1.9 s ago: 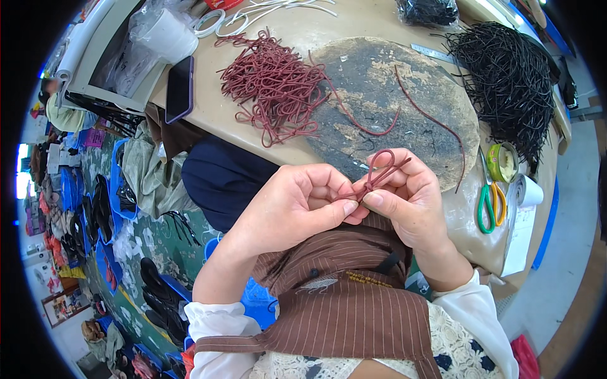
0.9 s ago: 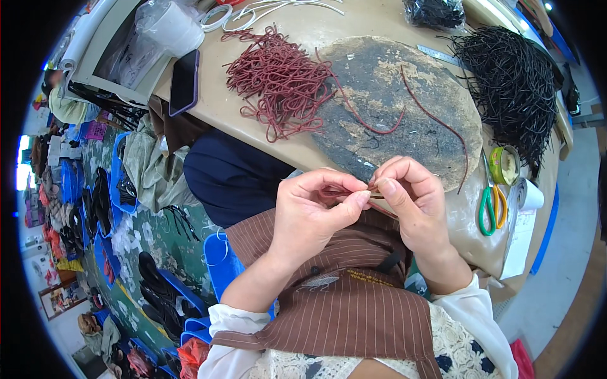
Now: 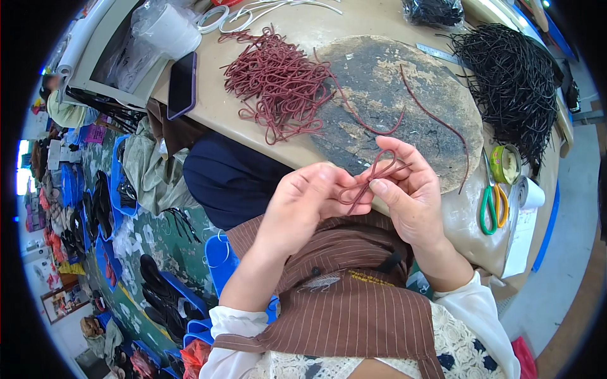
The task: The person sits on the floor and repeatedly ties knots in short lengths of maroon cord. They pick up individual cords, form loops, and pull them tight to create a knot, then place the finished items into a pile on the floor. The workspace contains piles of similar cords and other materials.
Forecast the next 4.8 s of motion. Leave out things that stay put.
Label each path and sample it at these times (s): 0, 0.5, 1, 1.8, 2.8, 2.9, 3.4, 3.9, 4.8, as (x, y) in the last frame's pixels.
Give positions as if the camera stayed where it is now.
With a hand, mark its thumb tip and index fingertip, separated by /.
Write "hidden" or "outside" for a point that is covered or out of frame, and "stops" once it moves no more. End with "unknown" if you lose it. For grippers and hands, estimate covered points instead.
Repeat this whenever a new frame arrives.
maroon cord: (370, 179) (368, 182) (364, 180) hidden (289, 157) stops
maroon cord: (366, 126) (366, 126) (366, 126) (419, 161) (371, 173) (370, 173) (356, 157) (360, 185) (365, 192)
left hand: (340, 175)/(352, 177) (349, 182)/(352, 182) (342, 177)/(347, 178) (380, 151)/(397, 140) (365, 172)/(375, 173) (368, 174)/(378, 176) (356, 161)/(360, 158) (362, 199)/(369, 196) (365, 211)/(344, 139)
right hand: (376, 183)/(380, 142) (372, 186)/(375, 145) (370, 183)/(372, 147) (444, 177)/(445, 179) (383, 165)/(378, 157) (384, 162)/(379, 155) (360, 185)/(353, 147) (392, 196)/(383, 185) (385, 199)/(383, 191)

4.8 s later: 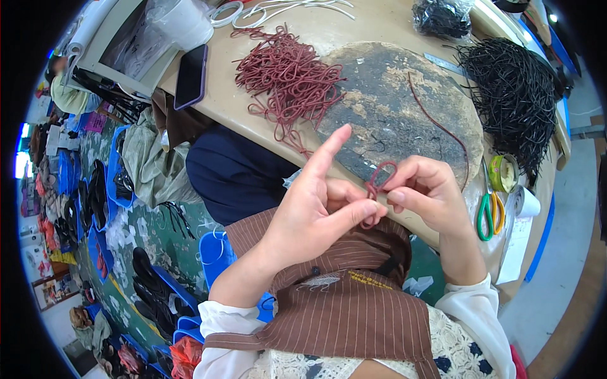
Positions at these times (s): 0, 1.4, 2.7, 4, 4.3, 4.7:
maroon cord: (374, 189) (371, 179) (368, 181) (395, 181) (389, 183) (391, 189)
left hand: (372, 209)/(353, 138) (348, 174)/(370, 183) (334, 156)/(356, 166) (389, 179)/(393, 181) (386, 183)/(387, 186) (385, 188)/(385, 188)
right hand: (390, 198)/(389, 191) (368, 197)/(391, 182) (388, 185)/(385, 187) (419, 170)/(403, 169) (411, 178)/(399, 173) (407, 180)/(397, 179)

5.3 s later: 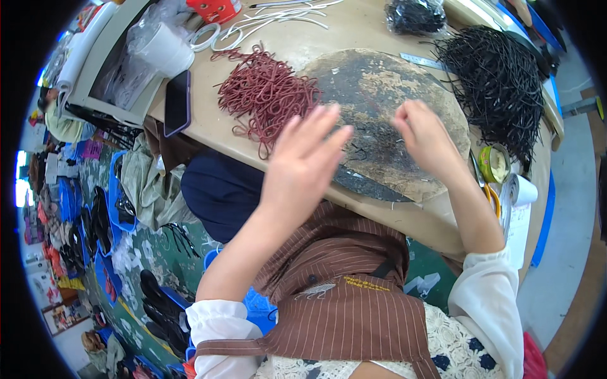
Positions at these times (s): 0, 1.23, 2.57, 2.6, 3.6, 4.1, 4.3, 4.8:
maroon cord: (399, 121) (341, 169) (369, 224) (366, 221) (341, 188) (348, 187) (351, 181) (350, 181)
left hand: (334, 152)/(343, 131) (339, 161)/(347, 158) (370, 245)/(345, 156) (363, 235)/(332, 151) (331, 184)/(346, 183) (342, 187)/(354, 184) (344, 181)/(355, 178) (344, 185)/(368, 186)
right hand: (399, 123)/(405, 120) (348, 173)/(348, 147) (376, 201)/(372, 196) (376, 204)/(373, 200) (351, 199)/(358, 198) (365, 198)/(371, 196) (360, 191)/(367, 189) (362, 198)/(366, 186)

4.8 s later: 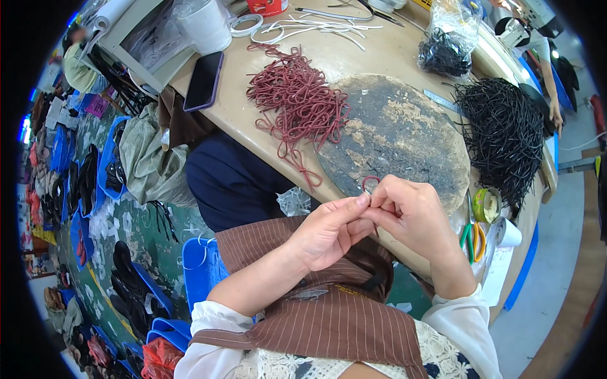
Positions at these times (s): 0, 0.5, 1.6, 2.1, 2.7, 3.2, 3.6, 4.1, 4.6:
maroon cord: (370, 193) (369, 196) (370, 189) (356, 186) (380, 195) (391, 202) (389, 206) (396, 231) (377, 201)
left hand: (358, 197)/(378, 202) (357, 184)/(365, 183) (368, 191)/(376, 187) (346, 184)/(355, 177) (378, 192)/(383, 195) (385, 193)/(392, 200) (385, 203)/(387, 207) (388, 226)/(389, 231) (365, 196)/(370, 191)
right hand: (373, 212)/(380, 201) (377, 205)/(383, 199) (381, 202)/(378, 199) (371, 187)/(367, 190) (405, 183)/(393, 175) (419, 194)/(405, 190) (402, 204)/(395, 198) (415, 221)/(409, 218) (403, 202)/(399, 188)

